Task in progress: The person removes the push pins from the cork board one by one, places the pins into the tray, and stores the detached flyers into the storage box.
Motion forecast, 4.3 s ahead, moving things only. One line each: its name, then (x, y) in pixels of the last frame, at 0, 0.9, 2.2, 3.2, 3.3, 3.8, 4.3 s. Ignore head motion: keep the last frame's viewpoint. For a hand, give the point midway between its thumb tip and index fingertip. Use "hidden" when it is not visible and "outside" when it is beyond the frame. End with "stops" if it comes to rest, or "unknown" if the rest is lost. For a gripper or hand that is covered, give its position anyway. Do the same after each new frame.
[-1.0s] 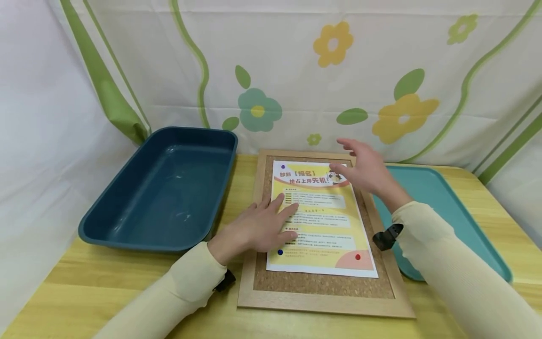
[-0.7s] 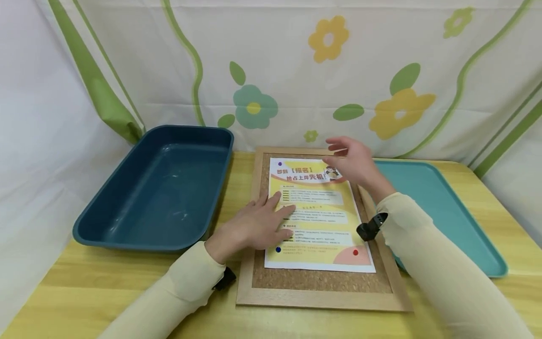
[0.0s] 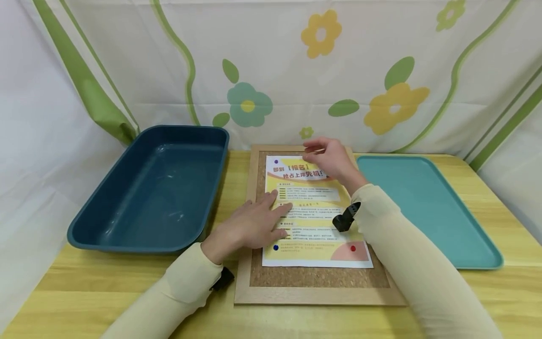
right hand: (304, 150) (281, 159) (275, 162) stops

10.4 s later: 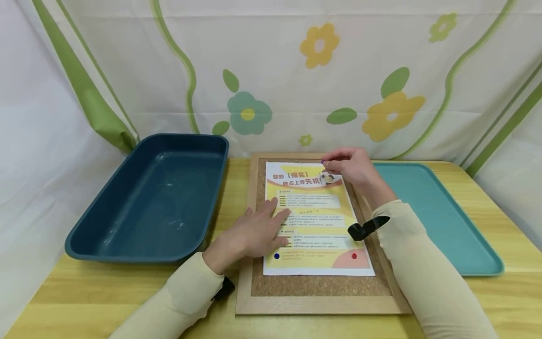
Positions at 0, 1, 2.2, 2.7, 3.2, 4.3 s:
purple push pin: (323, 162) (354, 164) (372, 172) (375, 175) stops
right hand: (323, 161) (354, 162) (371, 170) (374, 174) stops

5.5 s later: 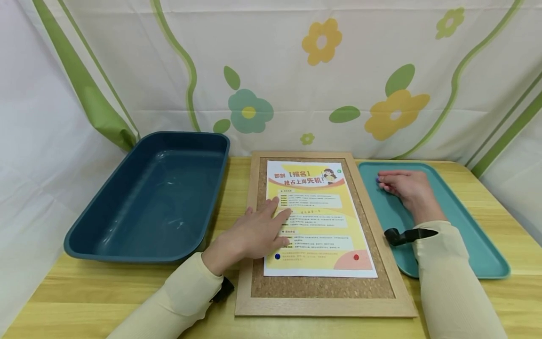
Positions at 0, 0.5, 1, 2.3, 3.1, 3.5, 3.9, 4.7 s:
right hand: (380, 175) (374, 168) (365, 164) (343, 170) stops

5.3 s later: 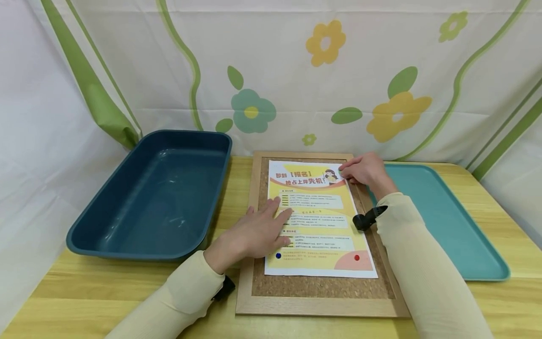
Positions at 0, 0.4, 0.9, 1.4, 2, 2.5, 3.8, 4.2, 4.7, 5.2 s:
green push pin: (340, 171) (340, 172) (340, 172) (341, 173) (342, 173) (344, 173) (344, 177) (346, 179) (347, 181) (350, 182)
right hand: (341, 171) (340, 171) (340, 173) (341, 171) (342, 171) (343, 172) (344, 178) (346, 180) (347, 182) (349, 183)

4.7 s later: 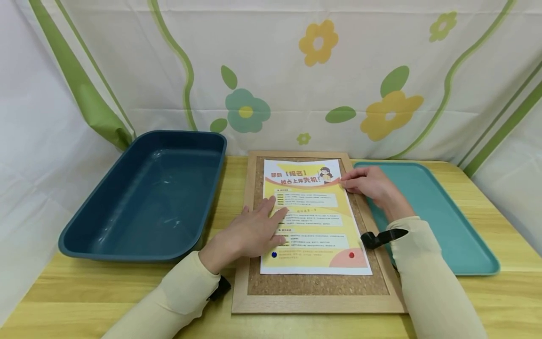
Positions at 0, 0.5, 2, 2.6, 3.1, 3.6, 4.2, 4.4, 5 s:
green push pin: (341, 180) (344, 181) (364, 174) (376, 177) (379, 180) stops
right hand: (342, 181) (344, 182) (365, 174) (375, 177) (379, 181) stops

